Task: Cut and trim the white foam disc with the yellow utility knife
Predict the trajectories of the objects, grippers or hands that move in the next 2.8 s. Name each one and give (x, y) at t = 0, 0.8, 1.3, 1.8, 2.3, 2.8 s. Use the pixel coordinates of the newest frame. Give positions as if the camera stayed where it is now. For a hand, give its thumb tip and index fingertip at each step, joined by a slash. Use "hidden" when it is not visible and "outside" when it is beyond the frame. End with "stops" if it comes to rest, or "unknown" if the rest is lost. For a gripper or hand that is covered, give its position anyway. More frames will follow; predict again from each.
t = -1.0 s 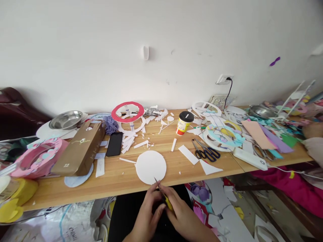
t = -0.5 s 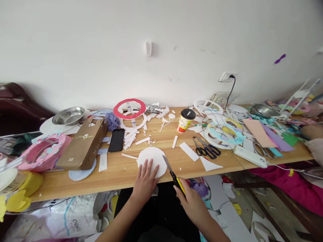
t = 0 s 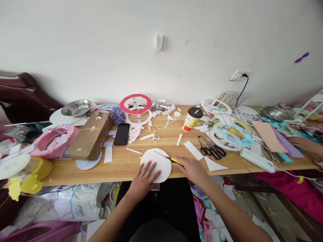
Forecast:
white foam disc: (156, 165) (139, 174) (122, 188) (135, 176) (66, 197) (53, 208)
yellow utility knife: (173, 159) (180, 163) (182, 152) (195, 163) (170, 185) (165, 183)
left hand: (154, 182)/(161, 171) (126, 173)/(120, 166) (109, 189)/(101, 183) (124, 182)/(119, 173) (58, 217)/(33, 216) (47, 227)/(19, 230)
right hand: (175, 164)/(172, 159) (176, 166)/(174, 165) (181, 160)/(181, 162) (191, 168)/(188, 163) (166, 190)/(162, 186) (161, 187)/(158, 179)

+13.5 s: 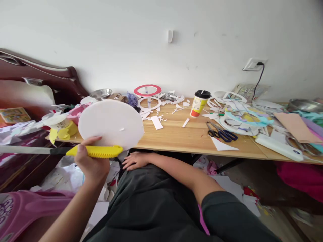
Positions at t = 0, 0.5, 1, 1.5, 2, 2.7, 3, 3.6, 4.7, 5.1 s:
white foam disc: (111, 126) (128, 120) (122, 119) (136, 132) (167, 141) (136, 133) (135, 137) (138, 138) (147, 138) (147, 138)
yellow utility knife: (68, 151) (100, 131) (95, 133) (116, 140) (151, 142) (174, 132) (166, 127) (166, 131) (155, 127) (157, 125)
left hand: (79, 144)/(96, 140) (107, 123)/(118, 120) (98, 127)/(112, 125) (118, 135)/(126, 133) (154, 138)/(162, 138) (135, 139)/(126, 127) (133, 148)/(136, 142) (136, 139)/(135, 130) (146, 149)/(153, 139) (145, 148)/(153, 137)
right hand: (130, 158)/(128, 155) (130, 169)/(127, 164) (132, 161)/(131, 157) (173, 153)/(173, 150) (164, 158)/(164, 144) (177, 139)/(177, 138) (167, 131)/(168, 132) (167, 137)/(168, 135) (156, 131)/(155, 128) (155, 129)/(154, 127)

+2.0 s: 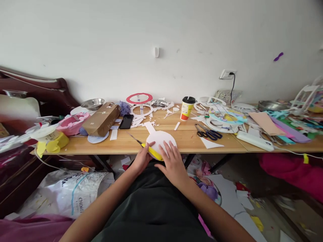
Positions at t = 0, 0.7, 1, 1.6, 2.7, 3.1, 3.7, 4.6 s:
white foam disc: (161, 145) (131, 140) (130, 144) (133, 145) (142, 145) stops
yellow utility knife: (146, 147) (167, 136) (159, 132) (160, 136) (149, 134) (150, 132) (149, 133) (148, 133)
left hand: (148, 143)/(156, 143) (130, 146)/(120, 135) (129, 155)/(132, 150) (131, 146)/(130, 138) (141, 155)/(147, 145) stops
right hand: (159, 162)/(158, 148) (170, 143)/(170, 142) (160, 136)/(161, 137) (161, 141)/(161, 140) (150, 137)/(149, 134) (149, 135)/(148, 133) (148, 136)/(147, 134) (147, 137)/(145, 135)

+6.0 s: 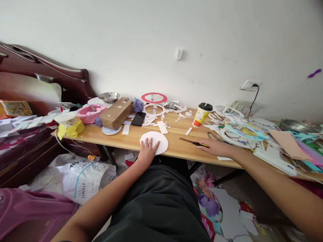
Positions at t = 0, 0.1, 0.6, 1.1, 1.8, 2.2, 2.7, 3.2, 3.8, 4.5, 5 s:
yellow utility knife: (192, 142) (195, 143) (177, 142) (173, 148) (173, 144) (173, 144) (173, 144) (172, 144) (172, 145) (171, 147) (173, 153)
left hand: (156, 152)/(160, 141) (162, 156)/(160, 140) (172, 145)/(162, 136) (159, 156)/(161, 143) (157, 153)/(164, 142) stops

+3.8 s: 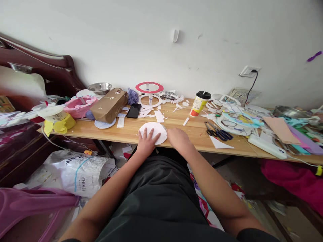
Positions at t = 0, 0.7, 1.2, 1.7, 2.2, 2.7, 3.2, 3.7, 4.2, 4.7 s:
yellow utility knife: (169, 137) (168, 138) (170, 145) (184, 145) (165, 139) (152, 134) (150, 134) (146, 131) (149, 140) (154, 148)
left hand: (155, 144)/(160, 134) (154, 142)/(160, 134) (154, 143)/(160, 134) (161, 147)/(162, 132) (148, 144)/(150, 138) (148, 141)/(153, 138) (147, 139)/(149, 139) (144, 135)/(143, 136) stops
right hand: (169, 133)/(169, 136) (171, 143)/(170, 139) (172, 152)/(171, 145) (185, 152)/(184, 142) (168, 145)/(167, 136) (156, 138)/(154, 131) (155, 139)/(152, 132) (149, 137)/(148, 137) (157, 151)/(153, 139) (163, 161)/(157, 148)

